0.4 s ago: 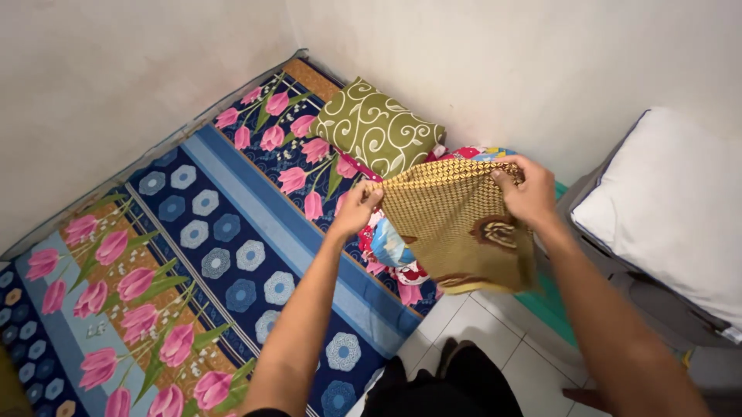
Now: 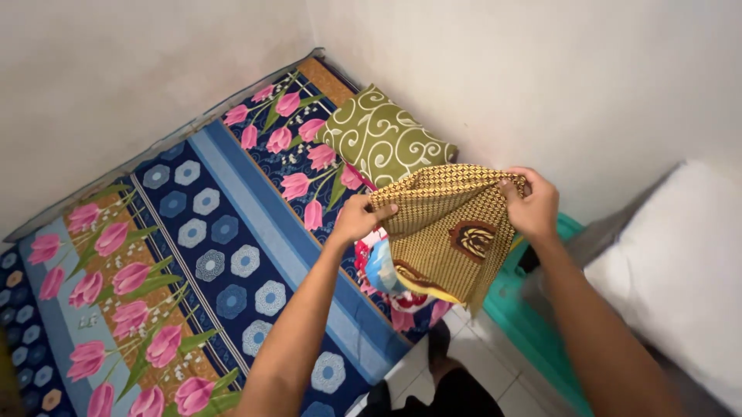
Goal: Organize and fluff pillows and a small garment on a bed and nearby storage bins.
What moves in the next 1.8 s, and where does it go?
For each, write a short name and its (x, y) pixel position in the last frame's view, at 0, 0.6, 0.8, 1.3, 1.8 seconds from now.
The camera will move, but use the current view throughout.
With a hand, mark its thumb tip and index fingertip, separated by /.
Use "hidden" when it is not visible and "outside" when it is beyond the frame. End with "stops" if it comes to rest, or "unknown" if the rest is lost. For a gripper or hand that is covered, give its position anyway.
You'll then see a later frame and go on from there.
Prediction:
folded yellow-brown patterned cloth: (446, 232) (451, 171) (448, 164) (427, 165) (411, 164)
left hand: (395, 208)/(392, 203) (415, 160)/(405, 171) (415, 164)/(409, 170) (383, 151)/(377, 152) (370, 178)/(343, 166)
right hand: (502, 181)/(505, 173) (500, 117)/(500, 112) (495, 119)/(495, 113) (455, 113)/(455, 108) (443, 135)/(448, 119)

